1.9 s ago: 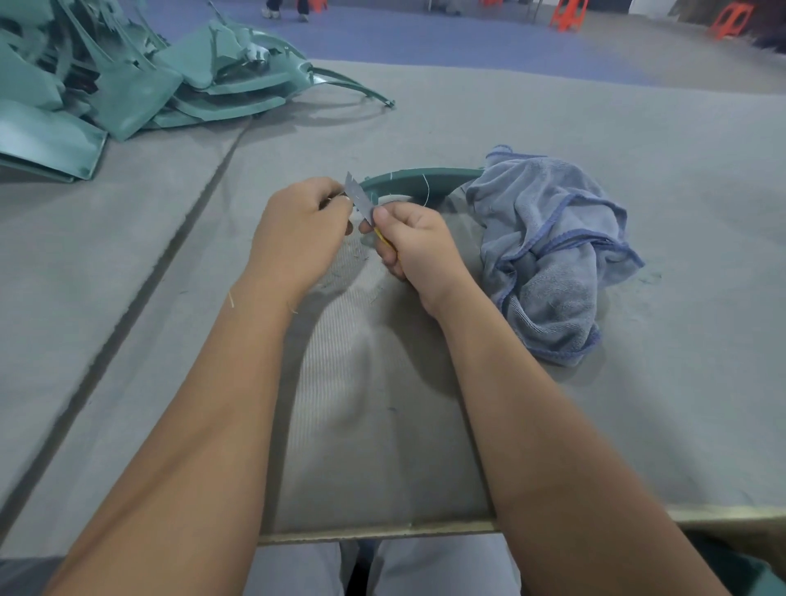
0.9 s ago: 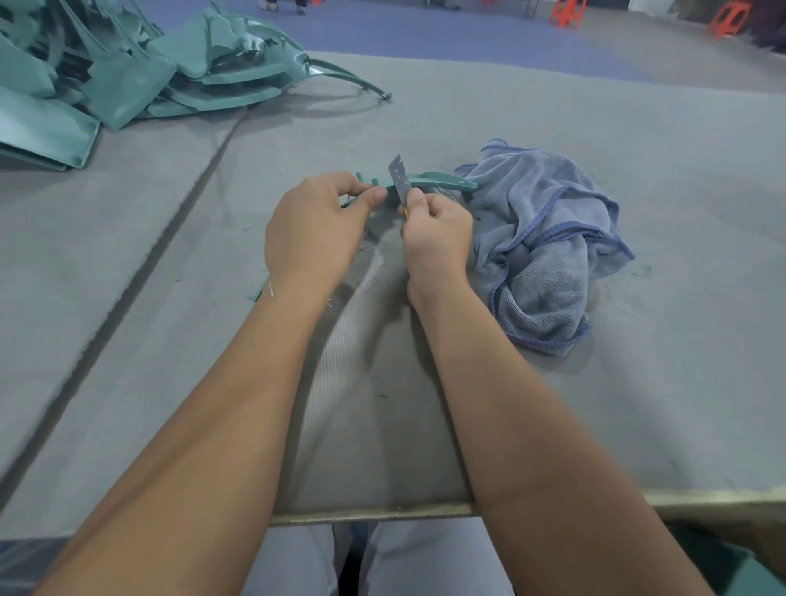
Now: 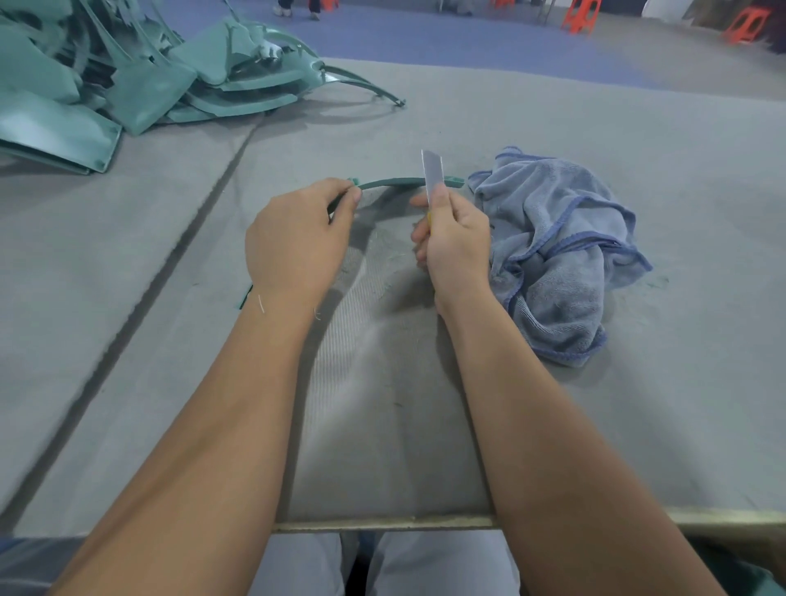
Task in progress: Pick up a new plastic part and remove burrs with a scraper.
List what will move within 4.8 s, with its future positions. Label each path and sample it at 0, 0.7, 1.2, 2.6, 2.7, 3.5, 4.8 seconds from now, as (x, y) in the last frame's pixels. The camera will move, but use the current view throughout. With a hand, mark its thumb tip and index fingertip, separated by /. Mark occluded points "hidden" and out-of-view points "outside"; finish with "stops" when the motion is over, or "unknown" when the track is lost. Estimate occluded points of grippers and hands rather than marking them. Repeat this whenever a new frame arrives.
yellow-handled scraper knife: (436, 199) (441, 209) (427, 216) (461, 204) (457, 203) (460, 219) (461, 201)
left hand: (350, 184)/(348, 194) (370, 194)/(363, 191) (365, 189)/(360, 188) (341, 183)/(338, 179) (327, 193)/(325, 194) (365, 189)/(335, 221) (368, 191)/(350, 204)
right hand: (440, 185)/(412, 204) (446, 200)/(431, 220) (432, 204)/(421, 228) (460, 197)/(447, 206) (462, 191)/(443, 205) (467, 218)/(478, 233) (473, 186)/(438, 209)

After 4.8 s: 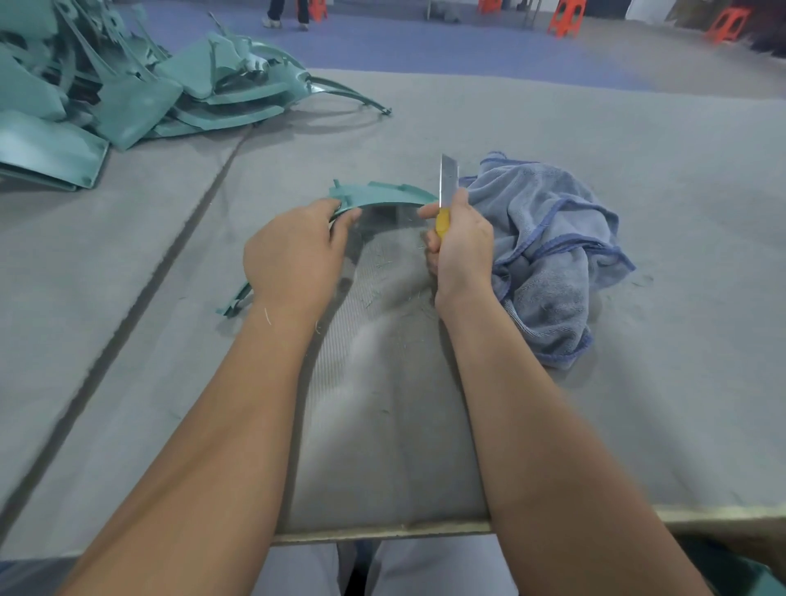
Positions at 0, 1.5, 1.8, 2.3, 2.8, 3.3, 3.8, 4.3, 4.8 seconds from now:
green plastic panel with a curved arm: (375, 194) (406, 169) (361, 166) (337, 120) (354, 149) (356, 143) (364, 139) (343, 133) (353, 140)
yellow-handled scraper knife: (445, 208) (452, 210) (420, 208) (405, 201) (378, 228) (387, 216) (403, 212) (425, 205) (420, 208)
left hand: (352, 201)/(336, 213) (362, 209)/(350, 248) (370, 189)/(393, 190) (315, 156)/(348, 155) (323, 177)/(361, 178) (329, 171)/(362, 166) (338, 167)/(366, 159) (315, 164)/(345, 157) (331, 171)/(354, 163)
right hand: (456, 192)/(422, 216) (444, 199)/(443, 201) (413, 201)/(412, 207) (400, 198)/(393, 207) (381, 224)/(375, 239) (390, 218)/(383, 228) (410, 213)/(402, 221) (444, 185)/(403, 203) (422, 205)/(412, 205)

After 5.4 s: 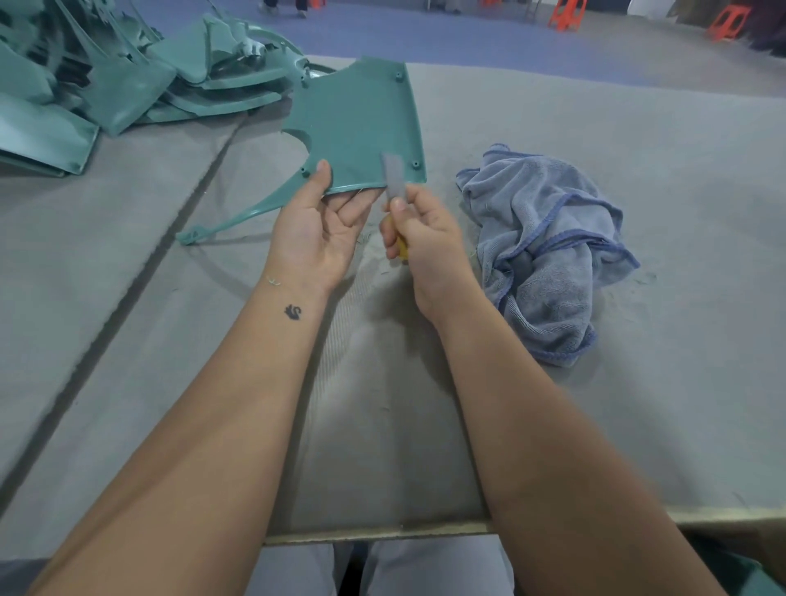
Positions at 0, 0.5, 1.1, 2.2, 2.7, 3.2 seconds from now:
green plastic panel with a curved arm: (354, 130) (352, 125) (344, 168) (363, 168) (368, 170) (363, 183)
yellow-handled scraper knife: (398, 209) (408, 204) (442, 193) (420, 201) (395, 208) hidden
left hand: (330, 166)/(353, 158) (326, 163)/(358, 157) (309, 193)/(301, 167) (370, 186)/(373, 172) (357, 185)/(355, 176) (291, 161)/(308, 167)
right hand: (396, 203)/(387, 205) (405, 199)/(398, 203) (444, 187)/(433, 188) (427, 199)/(412, 215) (403, 202)/(396, 227) (424, 210)/(427, 232)

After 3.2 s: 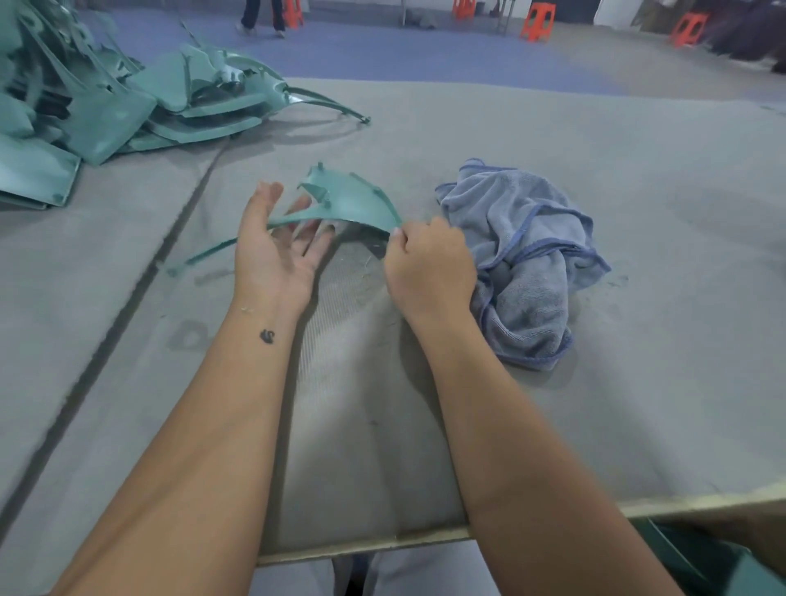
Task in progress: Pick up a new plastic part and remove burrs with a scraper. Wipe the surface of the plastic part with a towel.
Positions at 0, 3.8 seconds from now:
blue-grey towel: (523, 258) (499, 252)
left hand: (274, 185)/(291, 190) (337, 196)/(342, 189)
right hand: (405, 226)/(409, 246) (424, 213)/(436, 188)

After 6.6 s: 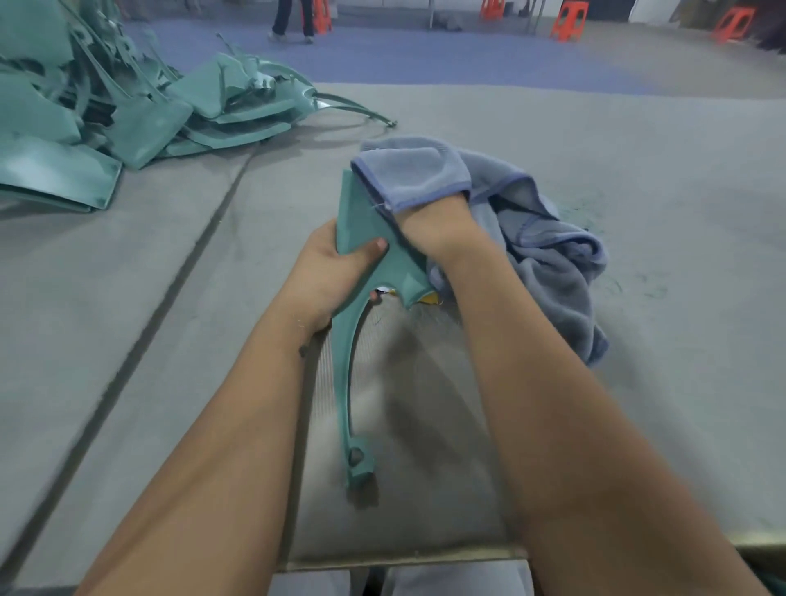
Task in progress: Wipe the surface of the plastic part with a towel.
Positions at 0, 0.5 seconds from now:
blue-grey towel: (497, 230) (524, 248)
right hand: (393, 183)/(398, 146) (426, 218)/(435, 198)

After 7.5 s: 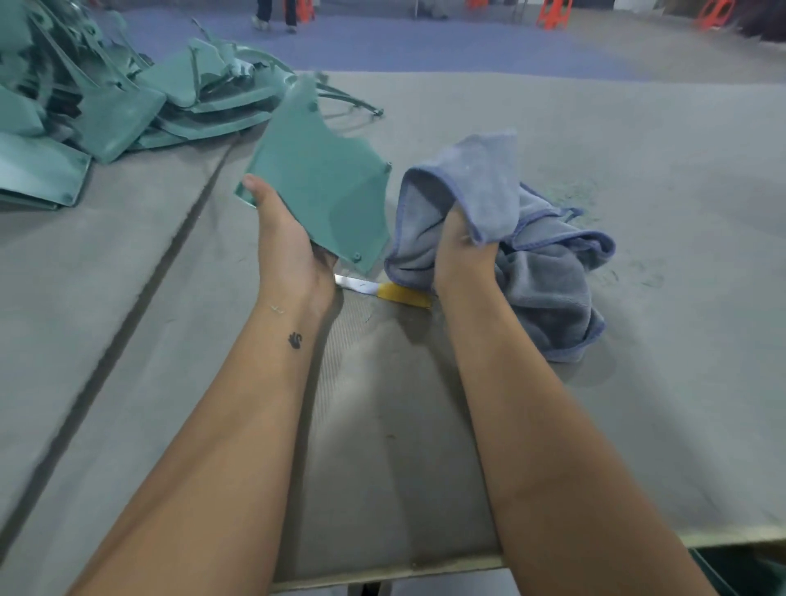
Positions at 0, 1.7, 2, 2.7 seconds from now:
green plastic panel with a curved arm: (319, 178) (343, 166) (345, 166) (281, 148)
left hand: (252, 180)/(314, 163) (361, 192)/(376, 177) (347, 194)/(349, 170) (290, 175)/(293, 163)

